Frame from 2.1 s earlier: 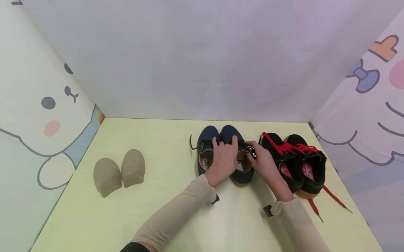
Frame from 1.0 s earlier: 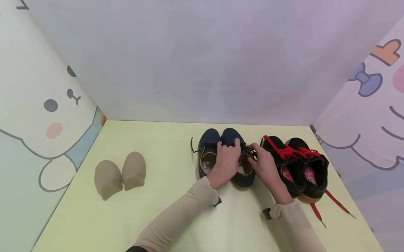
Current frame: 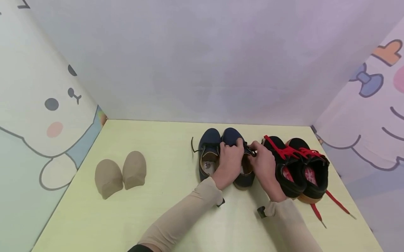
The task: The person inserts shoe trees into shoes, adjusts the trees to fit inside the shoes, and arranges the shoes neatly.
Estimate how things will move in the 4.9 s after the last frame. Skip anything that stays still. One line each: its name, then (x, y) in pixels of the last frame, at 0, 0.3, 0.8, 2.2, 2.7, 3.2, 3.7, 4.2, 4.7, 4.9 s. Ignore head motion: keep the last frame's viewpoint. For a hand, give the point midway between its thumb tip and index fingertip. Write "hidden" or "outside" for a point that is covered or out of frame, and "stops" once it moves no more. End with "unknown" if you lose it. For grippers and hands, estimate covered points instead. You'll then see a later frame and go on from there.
beige shoe tree: (134, 169) (134, 169) (134, 169) (134, 169) (134, 169) (134, 166) (134, 167) (133, 168) (138, 164) (141, 162)
left hand: (240, 152) (241, 153) (238, 154) (167, 161) (148, 168) (136, 173) (136, 175) (135, 175) (138, 173) (141, 172)
right hand: (250, 153) (251, 152) (251, 152) (274, 160) (285, 162) (294, 164) (297, 164) (296, 162) (296, 159) (296, 157)

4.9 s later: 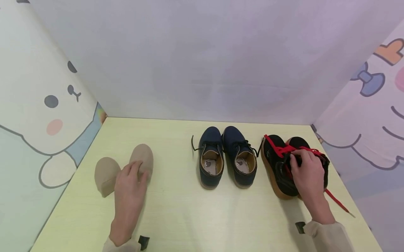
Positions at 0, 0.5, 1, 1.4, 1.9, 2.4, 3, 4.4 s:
beige shoe tree: (141, 161) (149, 158) (162, 157) (177, 157) (189, 160) (203, 161) (223, 162) (273, 178)
left hand: (141, 171) (149, 168) (164, 167) (181, 168) (198, 170) (215, 174) (236, 176) (290, 192)

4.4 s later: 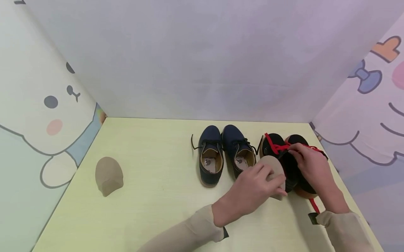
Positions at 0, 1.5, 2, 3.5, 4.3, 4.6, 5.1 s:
beige shoe tree: (272, 175) (300, 181) (302, 177) (302, 174) stops
left hand: (289, 189) (314, 183) (312, 168) (306, 170) (297, 163) (307, 173) (309, 176)
right hand: (292, 153) (293, 153) (297, 154) (298, 155) (301, 155) (300, 157) (297, 156)

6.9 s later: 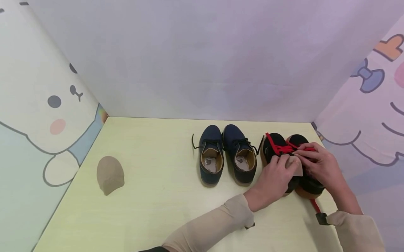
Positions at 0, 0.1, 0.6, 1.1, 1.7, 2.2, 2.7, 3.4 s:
left hand: (297, 171) (296, 171) (294, 171) (293, 169) (295, 163) (292, 162) (289, 162) (299, 165)

